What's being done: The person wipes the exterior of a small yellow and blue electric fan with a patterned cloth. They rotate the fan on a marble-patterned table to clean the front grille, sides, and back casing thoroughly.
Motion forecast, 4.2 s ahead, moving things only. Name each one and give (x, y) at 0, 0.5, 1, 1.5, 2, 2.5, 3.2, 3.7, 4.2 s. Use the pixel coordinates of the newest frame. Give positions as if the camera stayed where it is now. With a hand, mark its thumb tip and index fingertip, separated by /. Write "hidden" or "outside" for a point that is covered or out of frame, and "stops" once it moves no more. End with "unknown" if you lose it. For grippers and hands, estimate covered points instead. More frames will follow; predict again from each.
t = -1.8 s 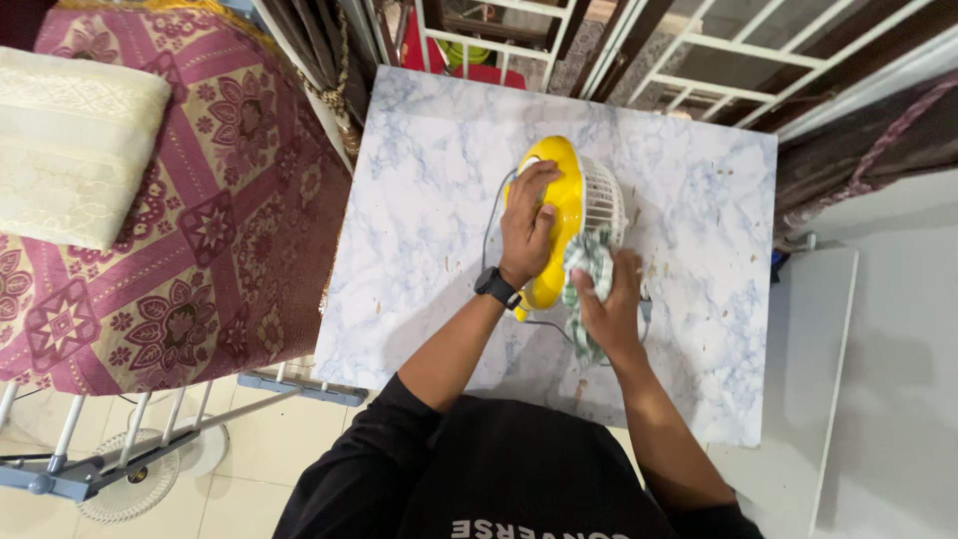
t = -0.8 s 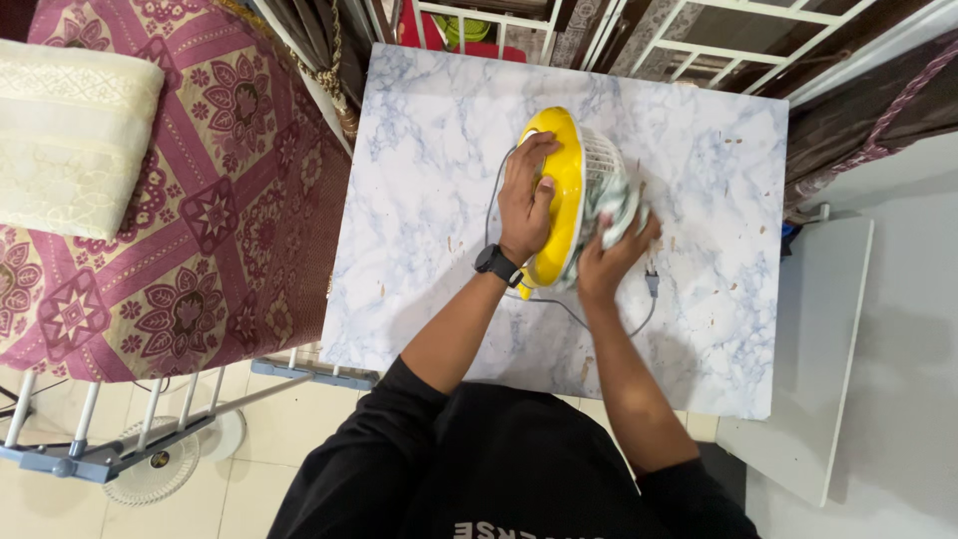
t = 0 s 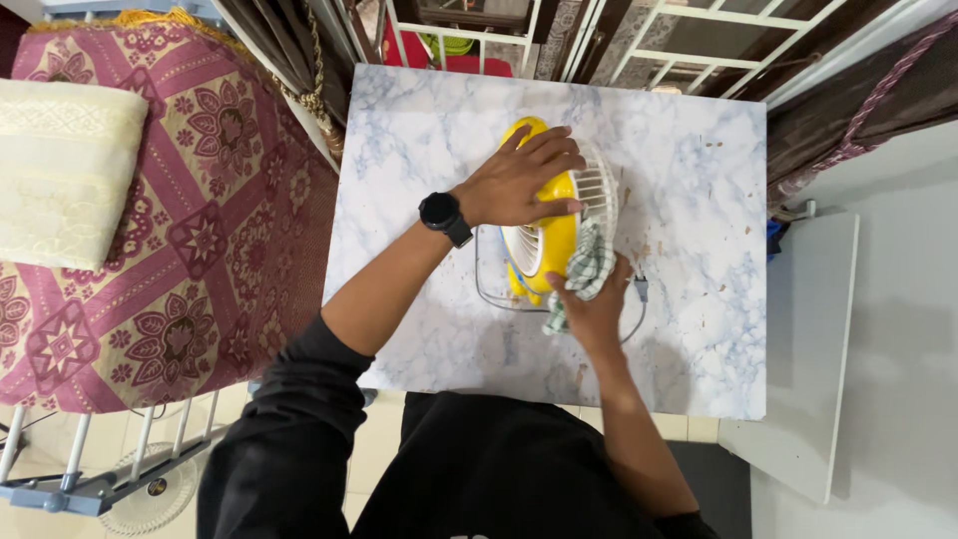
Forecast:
yellow and blue electric fan: (561, 214) (575, 195) (557, 192) (562, 195) (555, 189) (566, 197) stops
green and white checked cloth: (585, 269) (647, 221) (605, 194) (561, 192) (603, 190) (566, 264) (608, 246) (620, 227) (543, 294)
left hand: (577, 210)/(578, 164) (545, 214)/(560, 155) (538, 220)/(545, 160) (540, 219)/(538, 163) (538, 215)/(545, 157) stops
right hand: (550, 277)/(596, 249) (638, 210)/(666, 195) (585, 202)/(641, 173) (552, 213)/(585, 173) (582, 202)/(621, 169) (594, 244)/(603, 234) (601, 244)/(639, 241) (599, 243)/(633, 220) (555, 296)/(564, 273)

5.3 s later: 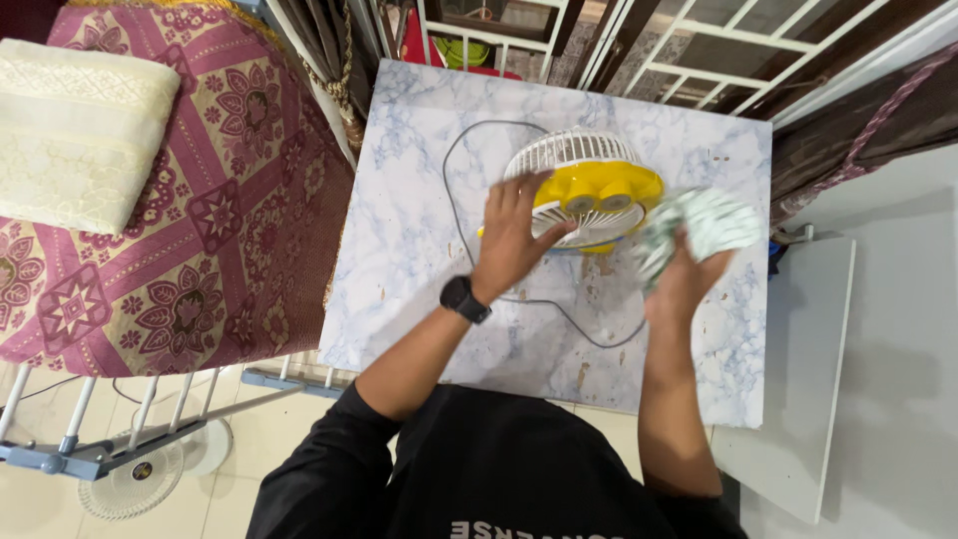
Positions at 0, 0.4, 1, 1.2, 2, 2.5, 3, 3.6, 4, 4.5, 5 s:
yellow and blue electric fan: (581, 192) (569, 195) (571, 195) (567, 196) (560, 197) (565, 191) (564, 200) (548, 231) (544, 240) stops
green and white checked cloth: (696, 229) (598, 187) (570, 186) (647, 182) (642, 174) (656, 180) (646, 237) (624, 241) (544, 282) (537, 252) (516, 291)
left hand: (570, 227)/(546, 172) (536, 223)/(539, 166) (537, 223)/(536, 167) (535, 224)/(537, 170) (527, 224)/(529, 170) (524, 221)/(523, 167) (518, 230)/(484, 190) (495, 213)/(476, 218) (495, 217)/(472, 223) (483, 213)/(466, 225) (472, 214)/(471, 229)
right hand: (674, 225)/(705, 207) (570, 224)/(605, 183) (569, 212)/(578, 178) (638, 183)/(655, 162) (628, 177)/(648, 155) (658, 176)/(665, 159) (657, 218)/(643, 202) (619, 227)/(649, 226) (541, 313)/(548, 271) (540, 293)/(538, 248) (526, 318)/(511, 286)

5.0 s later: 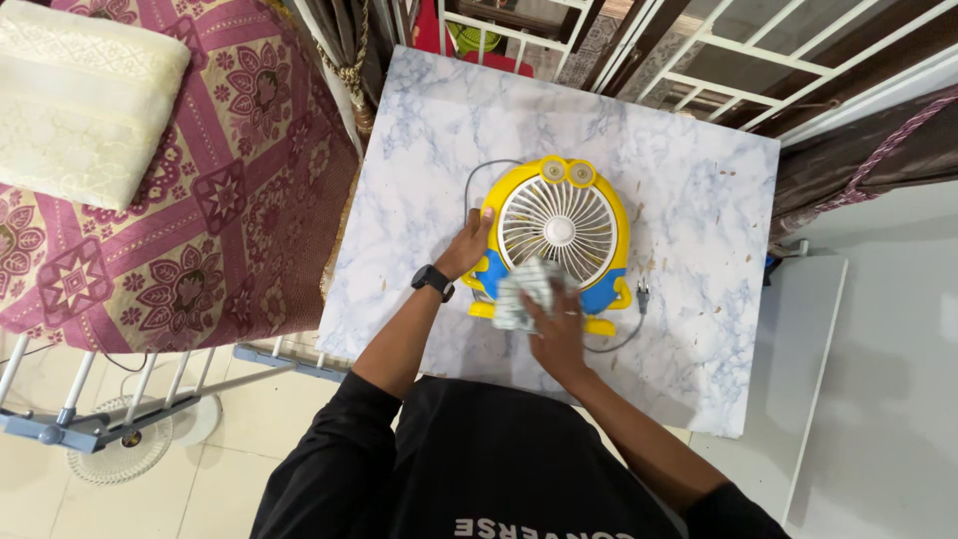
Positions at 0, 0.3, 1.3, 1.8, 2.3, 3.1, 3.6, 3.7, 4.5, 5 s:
green and white checked cloth: (527, 292) (500, 223) (490, 253) (495, 305) (577, 282) (599, 264) (584, 271) (595, 264) (552, 289) (532, 299)
left hand: (488, 211)/(484, 225) (460, 211)/(492, 217) (453, 213)/(490, 216) (477, 210)/(479, 208) (508, 211)/(487, 187) (506, 209)/(481, 188) (508, 210)/(479, 189) (508, 210)/(479, 189) (506, 211)/(477, 190) (497, 212)/(476, 191)
right hand: (534, 319)/(524, 287) (515, 254)/(496, 212) (514, 267)/(489, 241) (519, 337)/(494, 308) (558, 324)/(578, 279) (591, 300)/(619, 261) (586, 309)/(600, 273) (590, 295)/(613, 259) (553, 335)/(552, 293) (538, 343)/(534, 303)

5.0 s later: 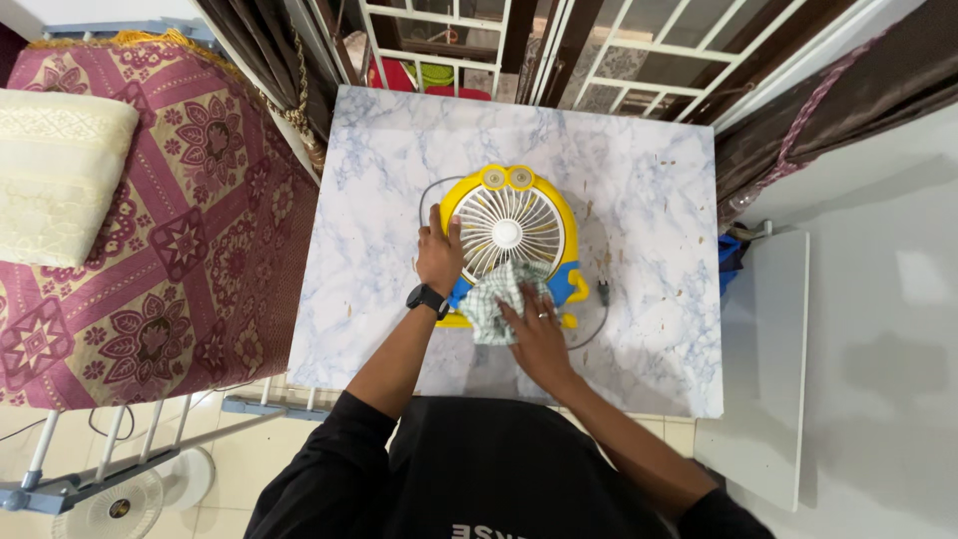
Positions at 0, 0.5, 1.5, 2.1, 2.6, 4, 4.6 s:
green and white checked cloth: (501, 301) (504, 294) (539, 217) (521, 205) (545, 183) (536, 170) (536, 176)
right hand: (514, 343)/(503, 303) (515, 334)/(510, 295) (544, 251)/(551, 203) (511, 235)/(526, 194) (545, 207)/(567, 176) (533, 192)/(547, 157) (525, 199)/(540, 164)

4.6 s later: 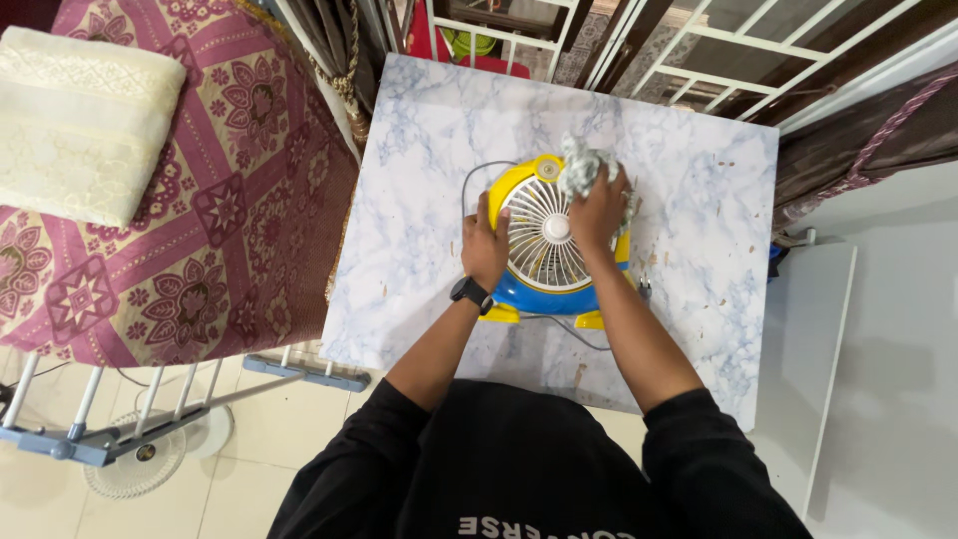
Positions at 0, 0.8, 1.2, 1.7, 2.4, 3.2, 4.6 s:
green and white checked cloth: (588, 171) (582, 272) (575, 205) (572, 285) (585, 258) (485, 190) (567, 187)
left hand: (506, 212)/(483, 193) (488, 219)/(465, 201) (492, 212)/(467, 192) (487, 218)/(464, 200) (489, 214)/(467, 197) (487, 226)/(473, 212) (486, 223)/(462, 205)
right hand: (574, 194)/(595, 159) (566, 302)/(583, 273) (565, 231)/(588, 193) (557, 320)/(575, 283) (577, 289)/(601, 253) (490, 221)/(470, 191) (537, 209)/(557, 185)

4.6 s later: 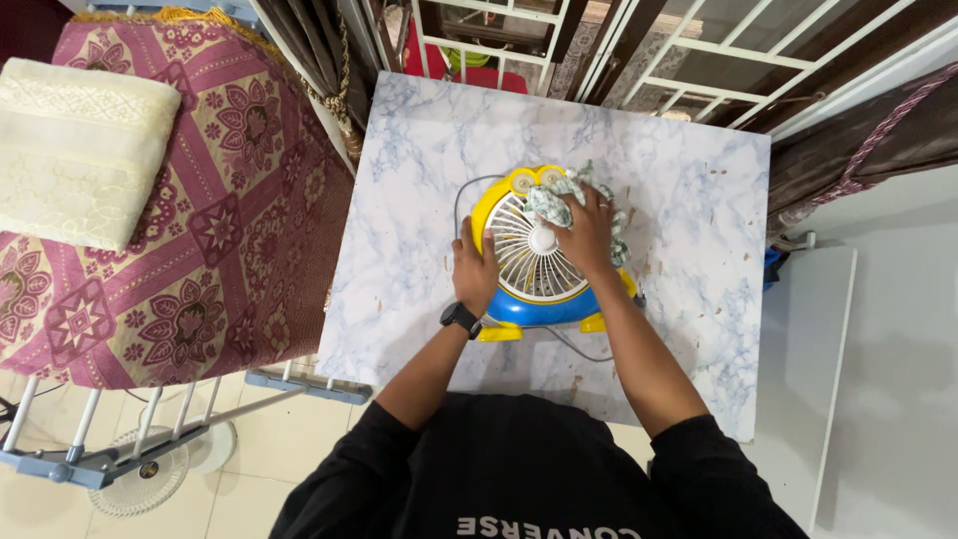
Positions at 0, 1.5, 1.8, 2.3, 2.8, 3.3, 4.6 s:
green and white checked cloth: (569, 199) (598, 262) (573, 191) (598, 283) (590, 286) (526, 298) (609, 258)
left hand: (489, 234)/(466, 217) (494, 224)/(474, 205) stops
right hand: (540, 221)/(559, 197) (584, 282)/(602, 242) (564, 203)/(582, 160) (582, 305)/(597, 267) (570, 315)/(582, 276) (517, 351)/(511, 306) (588, 269)/(609, 245)

